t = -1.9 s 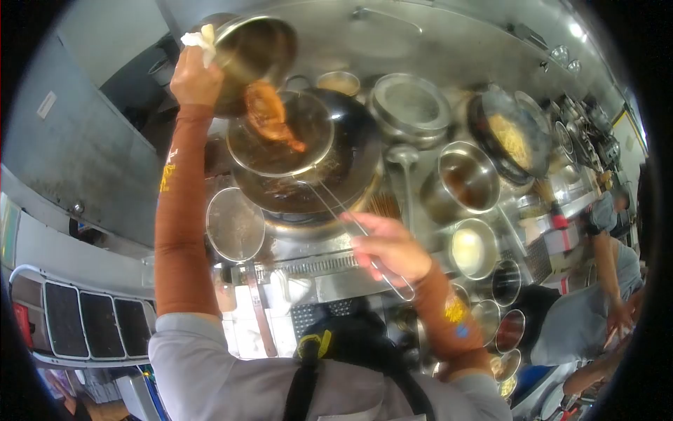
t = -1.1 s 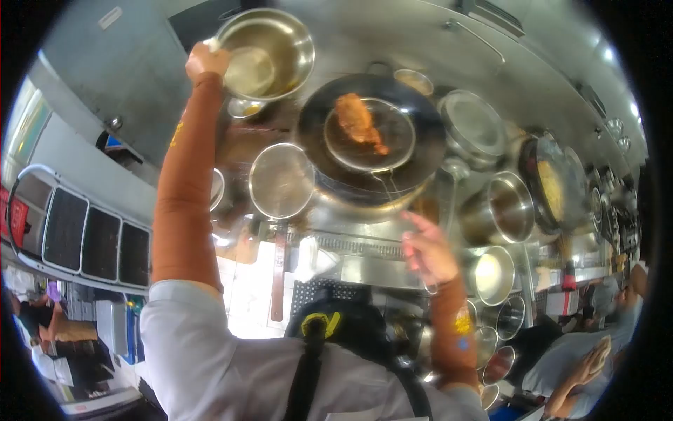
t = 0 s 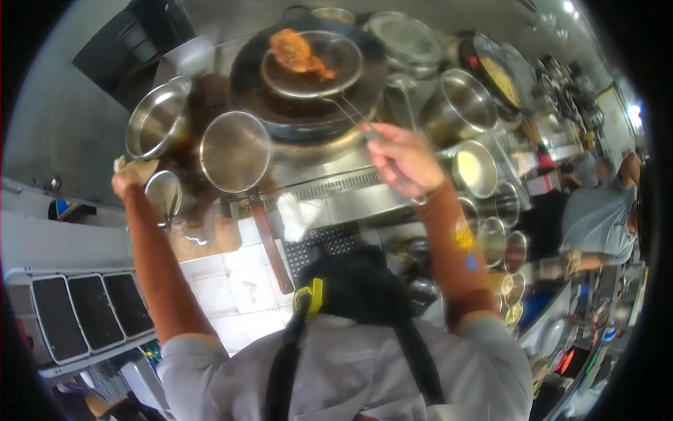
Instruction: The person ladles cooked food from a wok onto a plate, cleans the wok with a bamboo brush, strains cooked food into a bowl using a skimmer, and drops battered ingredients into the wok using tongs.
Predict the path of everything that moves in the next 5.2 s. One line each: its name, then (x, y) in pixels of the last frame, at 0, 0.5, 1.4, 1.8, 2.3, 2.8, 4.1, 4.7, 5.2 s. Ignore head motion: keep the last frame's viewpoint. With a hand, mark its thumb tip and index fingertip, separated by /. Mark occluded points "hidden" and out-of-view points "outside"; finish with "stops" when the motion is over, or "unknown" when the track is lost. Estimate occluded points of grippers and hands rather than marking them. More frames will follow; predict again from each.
wire-handled mesh skimmer: (312, 65) (345, 60) (349, 76) (341, 68) (310, 55) (320, 79) (140, 114) stops
piece of fried meat: (297, 54) (367, 60) (357, 74) (426, 110) (350, 77) (362, 98) (410, 85) (520, 391) outside
folded pale cloth: (138, 168) (318, 195) (355, 198) stops
large steel bowl: hidden hidden hidden outside outside outside (429, 107) (516, 398) outside
left hand: (129, 163)/(127, 170) (321, 193)/(325, 190) (372, 213)/(372, 197) (386, 162)/(402, 154) (317, 111)/(332, 102) (315, 163)/(331, 155) (138, 178)/(148, 167) (310, 155)/(307, 142) (325, 127)/(329, 118)
right hand: (375, 143)/(365, 134) (427, 152)/(426, 146) (413, 178)/(405, 163) (397, 205)/(389, 194) (470, 407)/(465, 404) outside (460, 167)/(459, 165) outside outside

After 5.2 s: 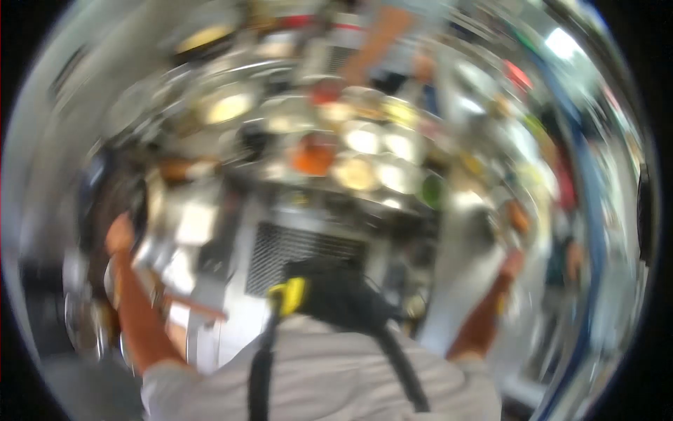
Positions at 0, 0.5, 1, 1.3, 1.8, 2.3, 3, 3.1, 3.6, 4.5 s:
wooden-handled mesh strainer: (126, 284) (126, 284) (126, 284) (124, 297) (141, 296) stops
small floury steel bowl: (516, 307) (516, 307) (516, 307) (516, 307) (516, 307) (516, 307) (516, 307) (516, 307) (512, 285) (183, 208)
white battered strips: (515, 306) (515, 306) (515, 306) (515, 306) (515, 306) (515, 306) (515, 306) (515, 306) (510, 288) (184, 211)
left hand: (126, 221)/(125, 214) (120, 220)/(122, 226) (182, 302)/(172, 316) (182, 316)/(183, 316) (207, 319)/(208, 319) (193, 277)/(183, 268) (290, 234)/(289, 222) (298, 240)/(297, 227) (317, 264)/(316, 254) (136, 344)/(132, 345)
right hand: (510, 251)/(515, 248) (496, 199)/(484, 196) (436, 168)/(431, 175) (379, 156)/(377, 164) (351, 199)/(351, 207) (384, 229)/(382, 235) (503, 309)/(498, 309) (511, 314)/(507, 312) (508, 307)/(506, 302) (212, 201)/(213, 203)

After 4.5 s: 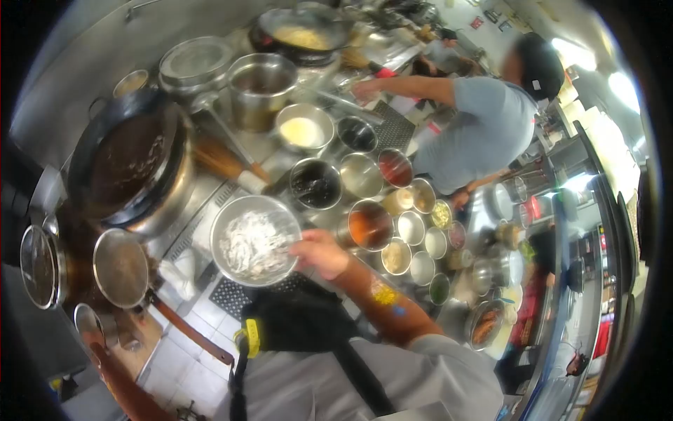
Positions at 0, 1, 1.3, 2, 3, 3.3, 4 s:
small floury steel bowl: (256, 240) (239, 178) (219, 172) (194, 118) (201, 126) (198, 132) (193, 147)
white battered strips: (253, 242) (238, 183) (221, 176) (194, 96) (200, 132) (197, 134) (192, 155)
metal tongs: (99, 333) (118, 310) (188, 207) (145, 71) (160, 115) (157, 55) (185, 139)
left hand: (94, 318)/(88, 316) (131, 335)/(129, 338) (177, 237)/(165, 234) (108, 103)/(103, 94) (131, 140)/(120, 141) (109, 92)/(104, 82) (151, 149)/(142, 140)
right hand: (292, 247)/(288, 247) (267, 182)/(264, 184) (248, 174)/(245, 177) (221, 129)/(220, 132) (229, 134)/(226, 136) (224, 138)/(222, 140) (221, 148)/(220, 154)

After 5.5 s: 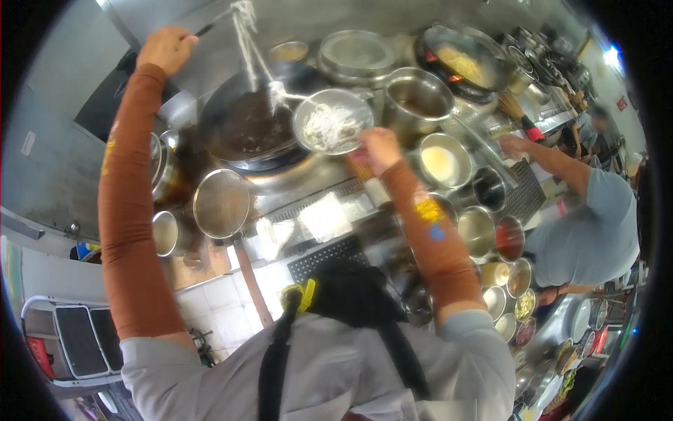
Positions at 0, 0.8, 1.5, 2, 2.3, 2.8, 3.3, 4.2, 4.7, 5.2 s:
small floury steel bowl: (333, 122) (314, 101) (307, 111) (319, 121) (321, 118) (311, 126) (326, 123) (336, 119) (317, 116) (332, 110)
white battered strips: (259, 58) (313, 106) (302, 115) (247, 85) (314, 121) (307, 129) (321, 128) (244, 110) (313, 119) (312, 100)
metal tongs: (213, 23) (218, 111) (249, 85) (215, 53) (224, 88) (277, 118) (276, 105) (218, 101) (295, 125) (267, 71)
left hand: (194, 37)/(188, 37) (207, 114)/(202, 111) (223, 97)/(222, 96) (197, 70)/(192, 71) (209, 94)/(204, 92) (245, 119)/(248, 108) (247, 111)/(247, 101) (199, 109)/(192, 107) (268, 127)/(265, 115) (236, 84)/(234, 75)
right hand: (359, 134)/(356, 135) (345, 106)/(343, 108) (338, 115)/(336, 117) (346, 128)/(343, 129) (349, 126)/(346, 128) (342, 131)/(340, 133) (353, 130)/(351, 132) (361, 130)/(359, 131) (346, 126)/(344, 127) (359, 123)/(355, 123)

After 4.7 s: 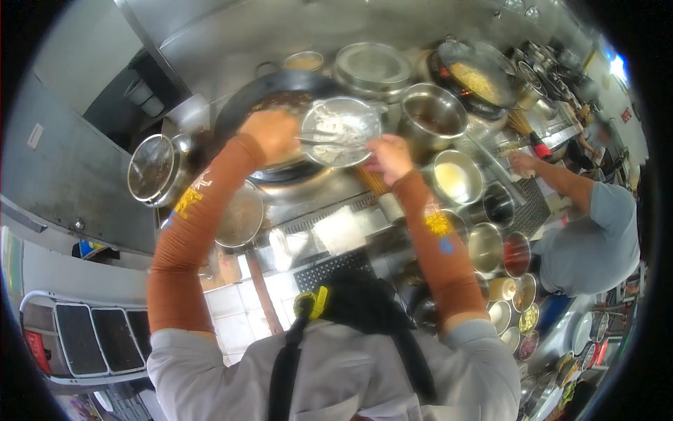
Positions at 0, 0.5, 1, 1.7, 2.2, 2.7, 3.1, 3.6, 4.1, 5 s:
small floury steel bowl: (341, 132) (356, 126) (352, 132) (361, 136) (370, 141) (370, 134) (347, 134) (358, 139) (377, 140) (356, 137)
white battered strips: (336, 134) (338, 117) (341, 137) (357, 117) (316, 41) (362, 141) (338, 141) (306, 85) (267, 102) (347, 141)
metal tongs: (320, 140) (296, 84) (307, 111) (322, 58) outside (280, 90) (315, 129) (262, 35) (232, 92) (244, 89)
left hand: (292, 140)/(289, 128) (264, 95)/(261, 85) (278, 119)/(279, 103) (281, 65)/(280, 53) (224, 7)/(219, 2) (261, 89)/(253, 87) (287, 123)/(284, 115) (234, 47)/(232, 38) (214, 95)/(210, 94) (220, 104)/(215, 94)
right hand: (369, 143)/(367, 144) (381, 141)/(377, 140) (378, 144)/(375, 145) (385, 150)/(381, 152) (393, 154)/(390, 157) (397, 150)/(392, 149) (376, 146)/(372, 147) (384, 152)/(380, 154) (403, 157)/(398, 156) (385, 150)/(381, 150)

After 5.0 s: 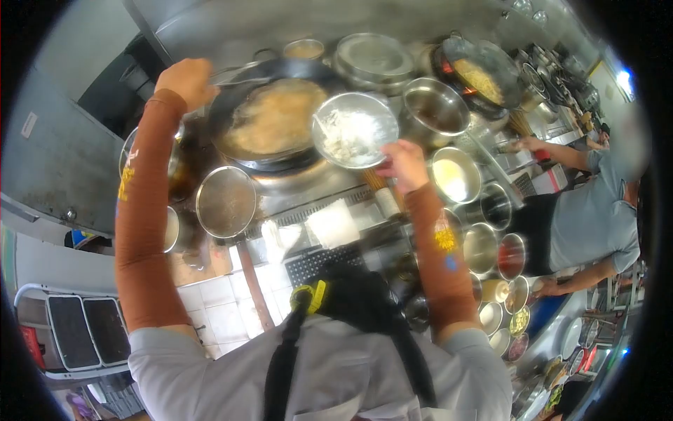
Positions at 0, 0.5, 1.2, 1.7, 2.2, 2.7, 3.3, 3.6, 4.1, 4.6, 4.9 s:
small floury steel bowl: (355, 131) (352, 131) (363, 135) (367, 129) (349, 134) (383, 157) (373, 233) (385, 290) (430, 420) outside outside
white battered strips: (345, 134) (333, 130) (286, 87) (280, 117) stops
metal tongs: (240, 76) (305, 98) (247, 58) (246, 55) (322, 117) (257, 81) (166, 243) (171, 246) (173, 311) (191, 393) (191, 393)
left hand: (213, 92)/(209, 80) (269, 112)/(265, 104) (220, 71)/(217, 67) (228, 76)/(222, 66) (287, 125)/(286, 115) (251, 103)/(239, 98) (165, 251)/(175, 247) (173, 247)/(193, 240) (316, 316)/(327, 311) outside/(360, 416) outside
right hand: (385, 146)/(380, 145) (380, 146)/(375, 149) (390, 151)/(384, 151) (397, 148)/(390, 148) (382, 151)/(378, 155) (411, 177)/(406, 173) (405, 253)/(398, 247) (404, 307)/(399, 303) outside/(420, 418) outside outside

